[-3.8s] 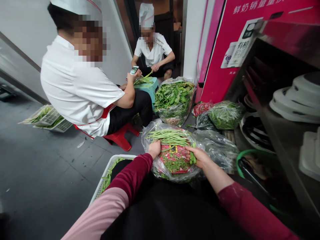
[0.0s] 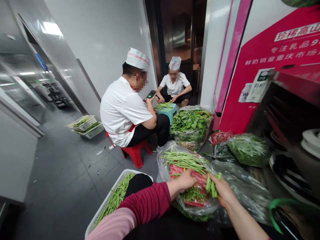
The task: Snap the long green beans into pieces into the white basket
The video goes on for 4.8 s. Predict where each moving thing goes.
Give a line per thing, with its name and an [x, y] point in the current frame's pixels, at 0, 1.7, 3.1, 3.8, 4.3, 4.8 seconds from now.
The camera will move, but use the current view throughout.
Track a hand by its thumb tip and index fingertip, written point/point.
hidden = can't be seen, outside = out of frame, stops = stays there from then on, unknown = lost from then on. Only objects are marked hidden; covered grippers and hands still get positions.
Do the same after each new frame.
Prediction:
bunch of green beans: hidden hidden [177, 143] [185, 150] [187, 168] [176, 146]

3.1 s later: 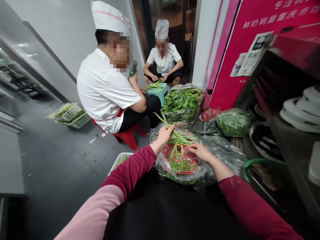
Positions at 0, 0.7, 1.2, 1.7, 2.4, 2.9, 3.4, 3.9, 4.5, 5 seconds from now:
bunch of green beans: [166, 125] [175, 131] [177, 147] [165, 128] [189, 152] [197, 155] [194, 162] [197, 157] [197, 155] [199, 146]
left hand: [176, 127]/[176, 130] [182, 133]/[180, 138] [183, 140]/[181, 144] [172, 128]/[170, 133] [186, 142]/[183, 143] [183, 144]/[183, 146] [188, 157]/[189, 156] [185, 131]/[180, 137] [181, 142]/[185, 149] [190, 157]/[190, 162]
right hand: [188, 149]/[186, 149] [191, 151]/[193, 154] [181, 152]/[180, 153] [184, 152]/[182, 154] [189, 150]/[189, 156] [192, 145]/[194, 153] [188, 151]/[189, 156] [191, 150]/[192, 149] [191, 151]/[188, 153] [197, 144]/[195, 146]

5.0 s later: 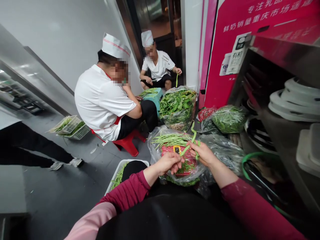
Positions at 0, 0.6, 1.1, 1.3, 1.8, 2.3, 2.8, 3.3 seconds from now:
bunch of green beans: [191, 145] [189, 147] [190, 148] [192, 150] [190, 159] [194, 153] [191, 158] [190, 156]
left hand: [183, 157]/[184, 162] [180, 156]/[181, 160] [179, 151]/[178, 155] [185, 165]/[177, 168] [177, 136]/[178, 142] [188, 150]/[183, 150] [177, 138]/[179, 140] [189, 149]/[187, 149]
right hand: [189, 143]/[188, 145] [190, 143]/[188, 145] [188, 143]/[187, 146] [191, 142]/[190, 147] [185, 151]/[187, 159] [191, 140]/[194, 146] [182, 150]/[182, 156] [185, 144]/[185, 149]

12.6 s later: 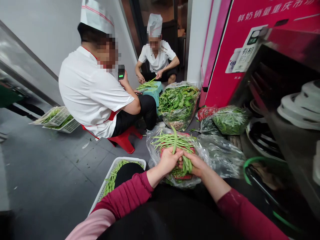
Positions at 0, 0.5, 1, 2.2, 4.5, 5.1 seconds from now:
bunch of green beans: [184, 160] [194, 165] [157, 158] [103, 193] hidden hidden
left hand: [184, 151]/[181, 156] [181, 151]/[177, 155] [157, 165]/[154, 161] [110, 185]/[104, 191] [184, 163]/[186, 150] [168, 133]/[168, 137]
right hand: [182, 152]/[182, 155] [188, 157]/[189, 156] [150, 167]/[149, 151] [105, 187]/[112, 182] [185, 166]/[183, 162] [185, 158]/[183, 165]

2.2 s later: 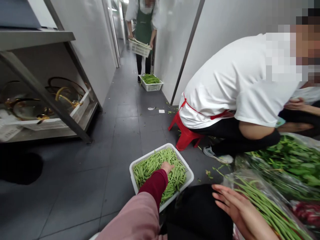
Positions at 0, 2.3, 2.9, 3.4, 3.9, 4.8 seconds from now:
left hand: [177, 165]/[172, 164] outside outside unknown
right hand: [223, 191]/[217, 186] outside outside unknown

